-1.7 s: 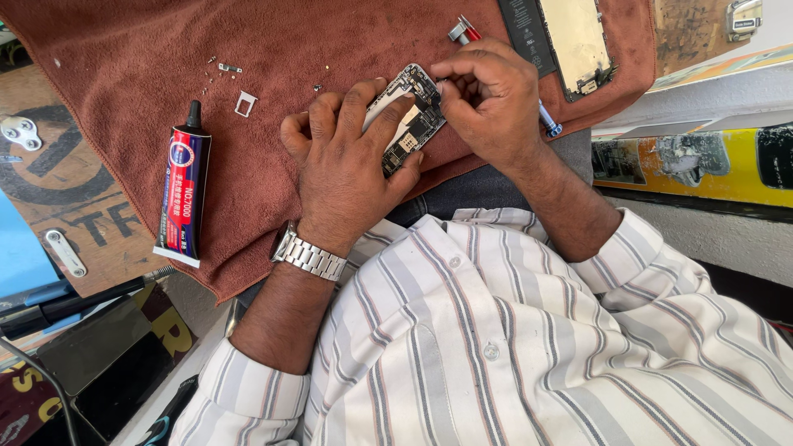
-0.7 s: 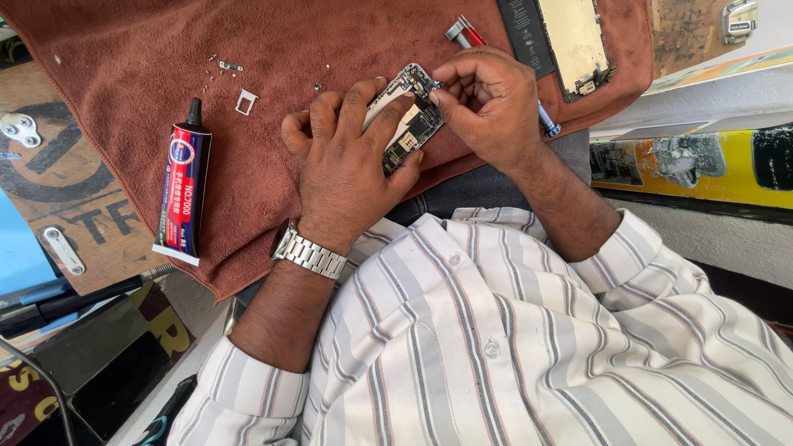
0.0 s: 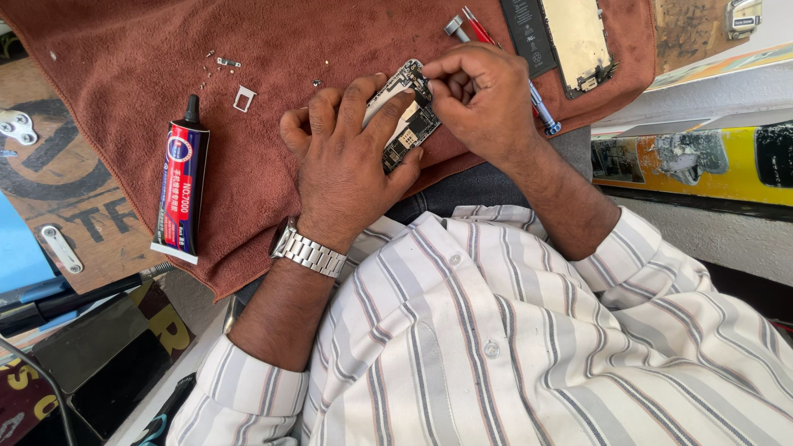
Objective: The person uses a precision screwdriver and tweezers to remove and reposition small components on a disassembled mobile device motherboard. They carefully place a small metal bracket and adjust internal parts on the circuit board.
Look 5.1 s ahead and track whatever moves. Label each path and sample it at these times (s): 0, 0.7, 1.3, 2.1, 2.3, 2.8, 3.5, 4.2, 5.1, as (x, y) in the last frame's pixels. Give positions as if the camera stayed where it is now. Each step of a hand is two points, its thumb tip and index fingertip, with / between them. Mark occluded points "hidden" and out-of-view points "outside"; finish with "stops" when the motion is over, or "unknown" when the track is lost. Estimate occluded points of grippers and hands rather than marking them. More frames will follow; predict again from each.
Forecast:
opened phone chassis with motherboard: (398, 118) (398, 118) (398, 118) (398, 118) (398, 118) (398, 118) (398, 118) (398, 118) (409, 96)
gray precision screwdriver: (457, 30) (457, 30) (457, 30) (457, 30) (457, 30) (470, 58) (507, 13) (505, 72) (469, 112)
left hand: (415, 159)/(401, 100) (415, 158)/(401, 98) (414, 157)/(400, 97) (414, 158)/(401, 99) (415, 157)/(400, 98) (252, 103)/(242, 86) (303, 100)/(294, 80) (386, 119)/(381, 111) (423, 137)/(418, 126)
right hand: (434, 82)/(430, 75) (434, 70)/(426, 54) (428, 73)/(426, 66) (440, 76)/(433, 63) (438, 74)/(432, 68) (466, 79)/(478, 55) (511, 50)/(515, 41) (498, 76)/(485, 68) (432, 132)/(435, 122)

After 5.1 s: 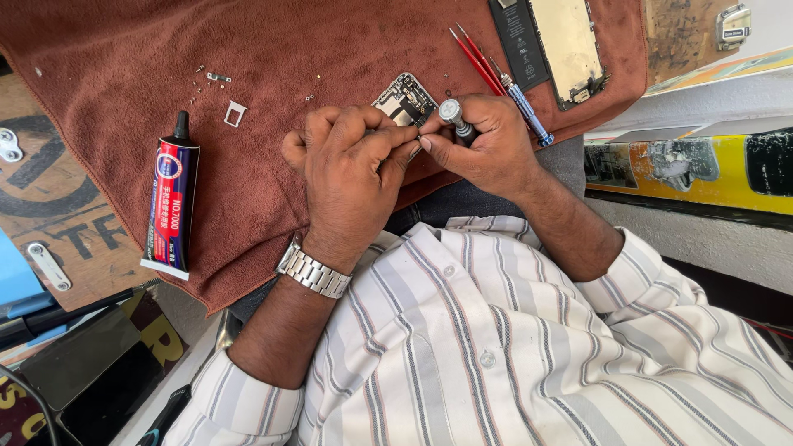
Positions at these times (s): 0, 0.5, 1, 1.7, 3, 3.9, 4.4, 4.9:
opened phone chassis with motherboard: (401, 107) (400, 108) (397, 107) (423, 120) (432, 120) (430, 134) (402, 118) (402, 118)
gray precision screwdriver: (460, 124) (454, 130) (449, 133) (500, 90) (496, 93) (495, 96) (489, 96) (488, 98)
left hand: (416, 148)/(410, 137) (414, 149)/(406, 139) (416, 154)/(406, 143) (415, 91)/(400, 73) (408, 92)/(398, 87) (410, 86)/(395, 73) (384, 69)/(366, 71) (329, 99)/(319, 83)
right hand: (424, 142)/(427, 133) (425, 145)/(428, 137) (427, 148)/(431, 143) (467, 104)/(471, 103) (463, 106)/(469, 107) (462, 109)/(467, 110) stops

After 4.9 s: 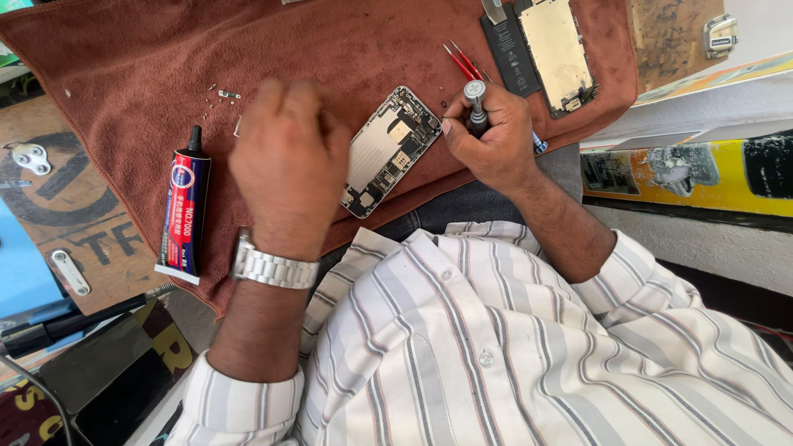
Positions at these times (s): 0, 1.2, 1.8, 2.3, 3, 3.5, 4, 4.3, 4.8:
gray precision screwdriver: (476, 111) (468, 104) (483, 29) (477, 40) stops
red tweezers: (466, 64) (466, 64) (466, 64) (468, 63) (478, 124) (441, 154) (452, 148) (451, 137) (453, 136)
left hand: (326, 116)/(317, 102) (414, 132)/(407, 129) (379, 110)/(374, 101) (384, 115)/(377, 106) (382, 119)/(374, 108) (383, 119)/(376, 108) (384, 118)/(377, 109) (388, 113)/(381, 108) (383, 110)/(378, 112)
right hand: (449, 122)/(455, 123) (458, 123)/(444, 113) (486, 47)/(487, 23) (476, 82)/(488, 74) (449, 127)/(452, 111) (420, 153)/(435, 142) (430, 148)/(442, 137) (432, 142)/(447, 130) (432, 142)/(448, 128)

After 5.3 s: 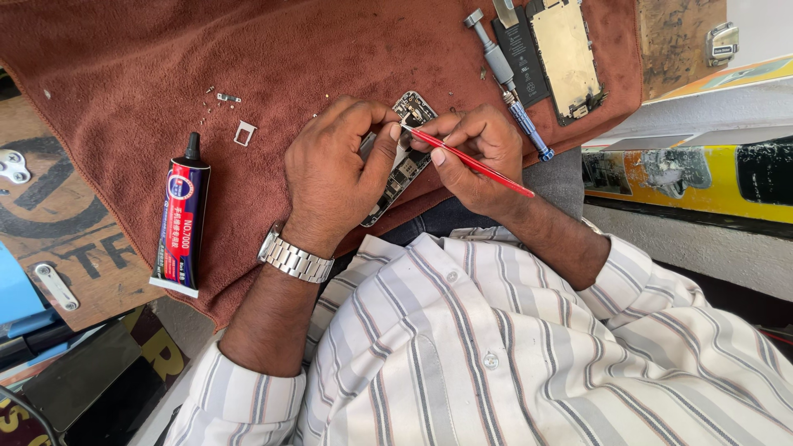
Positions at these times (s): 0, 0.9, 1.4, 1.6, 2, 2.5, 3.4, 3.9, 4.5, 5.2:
opened phone chassis with motherboard: (400, 159) (407, 147) (413, 139) (412, 139) (414, 141) (413, 141) (415, 139) (421, 140) stops
red tweezers: (468, 160) (485, 147) (472, 148) (469, 147) (471, 147) (476, 151) (491, 137) (502, 110) (504, 106) (490, 140)
left hand: (396, 127)/(388, 124) (399, 136)/(392, 123) (402, 146)/(400, 108) (403, 147)/(400, 107) (403, 148)/(400, 105) (403, 146)/(399, 106) (404, 145)/(396, 112) (412, 133)/(410, 101) (412, 119)/(413, 110) (414, 118)/(406, 107)
right hand: (438, 151)/(453, 139) (451, 134)/(466, 126) (439, 131)/(451, 126) (439, 129)/(450, 124) (438, 129)/(452, 124) (439, 133)/(450, 127) (455, 129)/(465, 122) (464, 107)/(477, 99) (472, 104)/(481, 98) (460, 132)/(473, 124)

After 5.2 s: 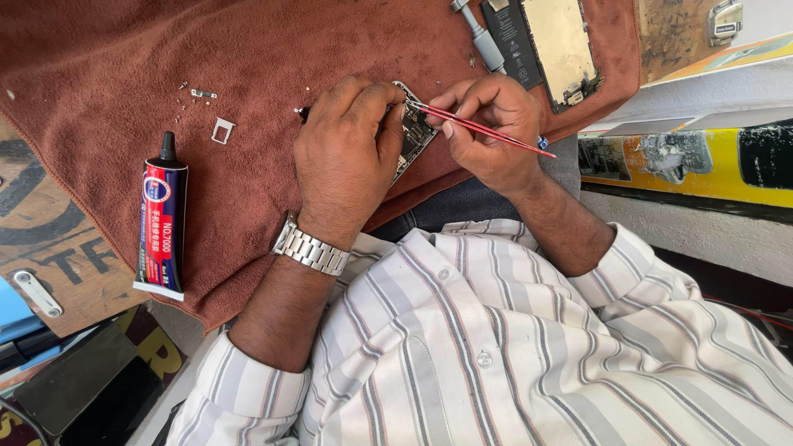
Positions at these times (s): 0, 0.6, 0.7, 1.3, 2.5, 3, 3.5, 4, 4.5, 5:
opened phone chassis with motherboard: (410, 133) (412, 133) (411, 133) (411, 133) (406, 133) (397, 148) (393, 160) stops
red tweezers: (483, 129) (491, 115) (490, 115) (491, 113) (477, 127) (453, 158) (439, 161) (467, 139) (466, 136) (466, 132)
left hand: (402, 108)/(394, 96) (404, 109)/(395, 99) (404, 109)/(394, 99) (403, 110)/(394, 100) (397, 118)/(391, 89) (397, 120)/(390, 85) (399, 89)/(389, 83) (398, 91)/(389, 82) stops
right hand: (451, 121)/(465, 112) (455, 106)/(469, 98) (455, 106)/(469, 99) (456, 105)/(469, 98) (442, 120)/(453, 111) (427, 132)/(441, 130) (421, 133)/(431, 138) (432, 121)/(449, 116) stops

